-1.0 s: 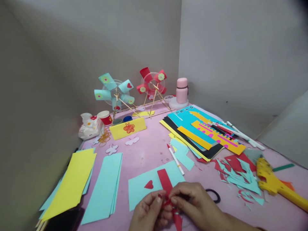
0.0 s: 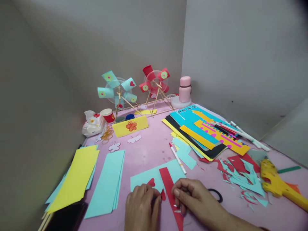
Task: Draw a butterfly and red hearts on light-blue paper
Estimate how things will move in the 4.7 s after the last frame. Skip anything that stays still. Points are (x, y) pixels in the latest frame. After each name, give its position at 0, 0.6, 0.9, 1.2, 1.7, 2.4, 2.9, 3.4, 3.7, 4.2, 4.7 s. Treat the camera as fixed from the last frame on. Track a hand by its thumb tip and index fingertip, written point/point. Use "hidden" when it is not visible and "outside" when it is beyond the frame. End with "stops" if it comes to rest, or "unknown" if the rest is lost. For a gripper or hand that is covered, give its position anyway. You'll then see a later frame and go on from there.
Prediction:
red paper strip with heart cutouts: (171, 194) (171, 194) (171, 194) (171, 194) (171, 194) (171, 194) (171, 194) (173, 199) (172, 197) (173, 199) (176, 200)
small red paper heart: (163, 195) (167, 197) (170, 198) (151, 184) (150, 185) (148, 186) (143, 184) (141, 183) stops
black-handled scissors: (214, 197) (214, 197) (214, 197) (214, 197) (214, 197) (208, 211) (230, 200) stops
left hand: (158, 194)/(159, 196) (163, 201)/(168, 194) (172, 200)/(173, 197) (149, 183)/(150, 181) (148, 185)/(147, 177) (153, 185)/(152, 183) (144, 185)/(144, 184) (145, 186)/(147, 181) (171, 200)/(173, 194) (173, 203)/(178, 203) (173, 201)/(183, 206)
right hand: (171, 189)/(174, 199) (171, 193)/(176, 198) (169, 194)/(173, 200) (170, 197)/(174, 204) (173, 194)/(177, 202) (209, 213)/(208, 210) (190, 193)/(189, 197) (182, 201)/(180, 206) (174, 200)/(181, 204) (176, 206)/(178, 209) (180, 209)/(177, 220)

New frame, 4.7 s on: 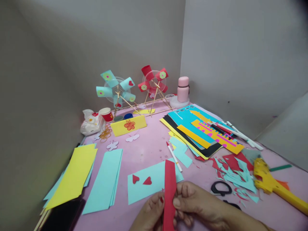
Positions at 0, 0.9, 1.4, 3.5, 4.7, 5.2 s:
red paper strip with heart cutouts: (169, 196) (168, 208) (164, 204) (173, 181) (175, 194) (173, 198)
left hand: (168, 197)/(178, 202) (163, 193)/(168, 201) (164, 194)/(163, 191) (155, 187)/(152, 176) unknown
right hand: (173, 205)/(171, 215) outside unknown

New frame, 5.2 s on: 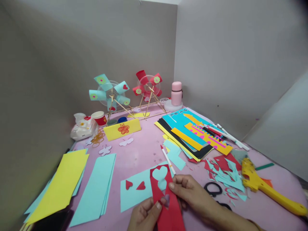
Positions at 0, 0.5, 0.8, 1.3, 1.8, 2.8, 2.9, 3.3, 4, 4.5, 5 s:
red paper strip with heart cutouts: (166, 202) (163, 207) (163, 208) (165, 216) (161, 197) (162, 179) (158, 177) (151, 180) stops
right hand: (167, 184)/(173, 195) (164, 200)/(167, 210) (165, 202)/(163, 217) (166, 198)/(166, 212) (166, 192)/(169, 198) (165, 189)/(167, 197) (163, 188)/(165, 197) (159, 188)/(155, 180) (162, 188)/(155, 179) (162, 189)/(155, 181) (162, 190)/(154, 183)

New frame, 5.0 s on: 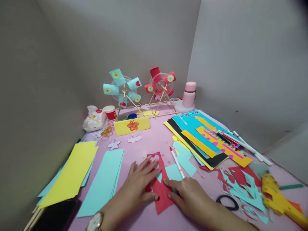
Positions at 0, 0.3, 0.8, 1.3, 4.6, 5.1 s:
light-blue paper sheet: (169, 176) (169, 176) (169, 176) (169, 176) (150, 191) (156, 188)
left hand: (157, 196)/(162, 170) (152, 186)/(161, 167) (155, 185)/(161, 179) (168, 204)/(163, 188) unknown
right hand: (171, 193)/(162, 184) (172, 196)/(163, 183) (171, 197)/(163, 184) (170, 194)/(164, 187) (167, 194)/(165, 187) (170, 196)/(166, 189)

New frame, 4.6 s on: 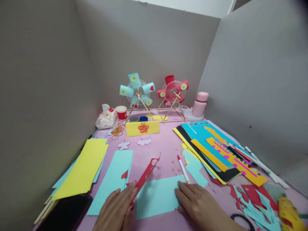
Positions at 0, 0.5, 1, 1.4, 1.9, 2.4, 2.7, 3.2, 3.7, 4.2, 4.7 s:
white marker with red tip: (184, 171) (184, 171) (187, 177) (194, 167) (172, 189) (168, 190) (169, 190) (178, 178) (178, 188) (181, 188) (177, 189)
light-blue paper sheet: (161, 196) (167, 195) (180, 178) stops
right hand: (177, 203)/(176, 194) (180, 205)/(177, 197) (193, 174)/(186, 179) (181, 166)/(184, 171) (166, 191)/(161, 190) (163, 192)/(160, 193) (164, 192)/(160, 193) (167, 167)/(162, 175) (162, 178)/(169, 192) (164, 175)/(172, 190) (161, 178)/(169, 191)

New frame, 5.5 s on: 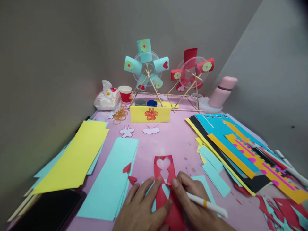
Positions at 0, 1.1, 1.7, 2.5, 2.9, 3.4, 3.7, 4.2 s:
left hand: (157, 218)/(173, 199) (167, 221)/(177, 195) (170, 222)/(176, 195) (169, 220)/(174, 195) (169, 222)/(173, 196) (168, 221)/(176, 196) (169, 221)/(178, 194) (169, 220)/(174, 196)
right hand: (172, 180)/(183, 197) (170, 181)/(178, 198) (168, 182)/(176, 199) (168, 185)/(176, 201) (167, 185)/(176, 203) (167, 186)/(176, 204) (167, 186)/(178, 203) (169, 186)/(181, 204)

